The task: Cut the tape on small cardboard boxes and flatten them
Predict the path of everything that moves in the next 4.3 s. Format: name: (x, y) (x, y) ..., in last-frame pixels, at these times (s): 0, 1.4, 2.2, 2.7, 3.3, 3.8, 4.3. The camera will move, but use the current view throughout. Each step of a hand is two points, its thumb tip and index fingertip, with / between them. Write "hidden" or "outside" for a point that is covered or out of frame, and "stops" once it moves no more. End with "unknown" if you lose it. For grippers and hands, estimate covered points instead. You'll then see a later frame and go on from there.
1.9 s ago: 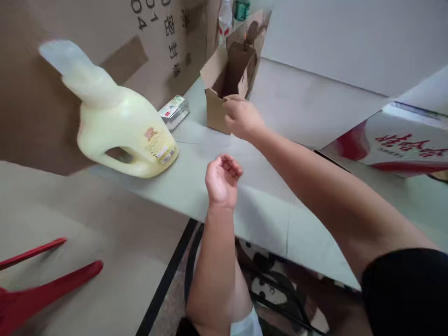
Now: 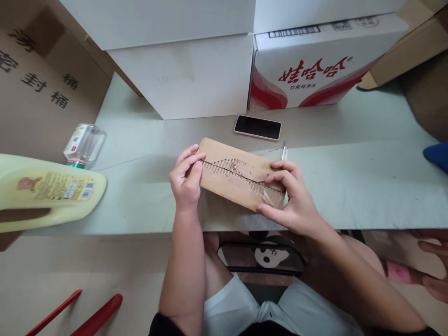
small brown cardboard box: (240, 175) (225, 141) (242, 159) (230, 170) stops
white utility knife: (284, 153) (284, 153) (284, 153) (284, 153) (283, 162) (295, 155) (300, 217)
left hand: (200, 162)/(205, 156) (188, 159)/(192, 158) (211, 160)/(208, 154) (214, 172)/(213, 158) (212, 171)/(212, 164) stops
right hand: (256, 207)/(265, 186) (256, 214)/(253, 167) (272, 197)/(263, 184) (264, 204)/(254, 193) (279, 176)/(278, 168) (300, 171)/(291, 166) (302, 220)/(280, 208)

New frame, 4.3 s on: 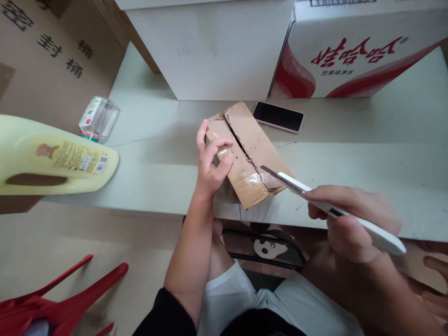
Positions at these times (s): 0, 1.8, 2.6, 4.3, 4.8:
small brown cardboard box: (246, 156) (238, 158) (269, 151) (271, 151) (270, 162)
white utility knife: (335, 211) (357, 185) (298, 167) stops
left hand: (230, 155)/(229, 148) (217, 154)/(217, 149) (209, 146)/(218, 150) (218, 152)/(225, 169) (217, 149)/(221, 154)
right hand: (333, 214)/(303, 200) (334, 176)/(321, 167) (297, 177)/(290, 171) (312, 165)/(300, 161) (324, 166)/(308, 160)

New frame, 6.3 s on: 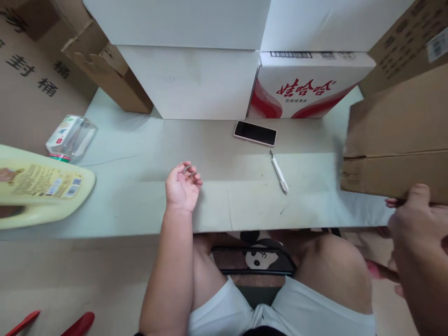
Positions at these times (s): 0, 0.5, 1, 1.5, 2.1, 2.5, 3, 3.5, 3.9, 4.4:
small brown cardboard box: (399, 140) (388, 77) (368, 88) stops
small brown cardboard box: (115, 77) (115, 77) (115, 77) (115, 77) (114, 86) (142, 144) (246, 169) (257, 170) stops
left hand: (184, 168)/(187, 166) (195, 169)/(194, 168) (190, 169)/(188, 167) (153, 165)/(155, 166) (128, 173)/(127, 176) (98, 186)/(94, 187) (178, 159)/(196, 150) (195, 184)/(221, 154) (214, 176)/(233, 166) (222, 165)/(222, 158)
right hand: (402, 175)/(406, 192) (377, 116)/(380, 112) unknown

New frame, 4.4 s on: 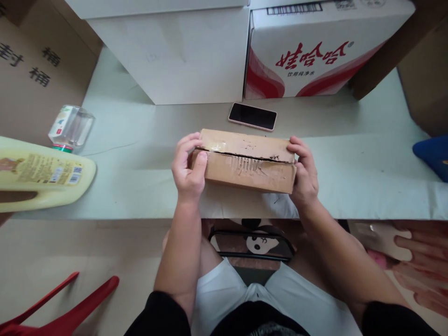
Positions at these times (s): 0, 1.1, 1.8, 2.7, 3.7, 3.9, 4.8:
small brown cardboard box: (245, 161) (247, 160) (246, 162) (223, 117) (233, 162) (232, 161) (238, 160)
left hand: (203, 154)/(204, 145) (201, 155)/(209, 153) (203, 157)/(209, 154) (186, 144)/(195, 142) (203, 155)/(195, 136) (219, 163)/(212, 142) (221, 161)/(219, 149)
right hand: (296, 166)/(286, 150) (285, 173)/(281, 160) (281, 173)/(263, 170) (263, 194)/(256, 155) (259, 188)/(251, 175) (261, 188)/(252, 176) (275, 178)/(265, 164)

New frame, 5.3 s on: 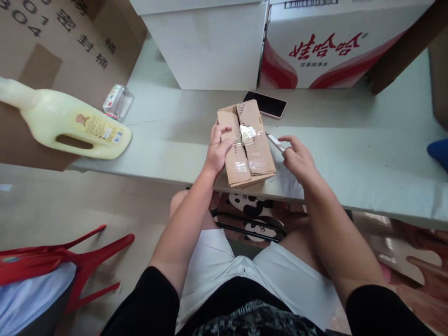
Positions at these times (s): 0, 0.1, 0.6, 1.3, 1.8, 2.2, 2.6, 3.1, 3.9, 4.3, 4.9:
small brown cardboard box: (246, 143) (248, 142) (250, 126) (250, 125) (249, 125) (250, 125) (250, 125) (251, 125) (250, 124) (249, 123) (222, 110)
white utility knife: (279, 145) (284, 138) (321, 132) (303, 156) (288, 169) (293, 168) (295, 165) (296, 161) (300, 144) (301, 139) (293, 143)
left hand: (231, 140)/(231, 131) (232, 139)/(231, 129) (239, 142)/(242, 128) (259, 171)/(259, 158) (260, 169)/(258, 156) (260, 169)/(258, 156) (260, 169)/(258, 156) (259, 169)/(258, 156) (259, 166)/(250, 150) (257, 165)/(244, 141) (196, 124)/(197, 126)
right hand: (284, 152)/(277, 143) (288, 149)/(281, 142) (329, 129)/(326, 133) (302, 155)/(291, 157) (282, 164)/(273, 163) (286, 160)/(275, 162) (288, 157)/(276, 159) (289, 153)/(277, 156) unknown

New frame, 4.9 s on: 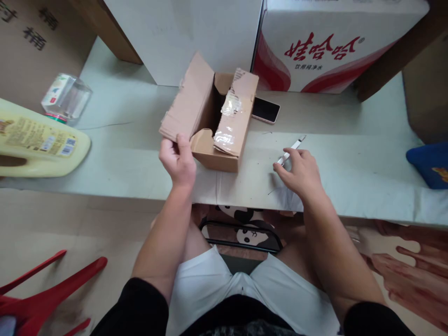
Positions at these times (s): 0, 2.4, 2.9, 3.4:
small brown cardboard box: (214, 117) hidden (227, 125) (225, 134)

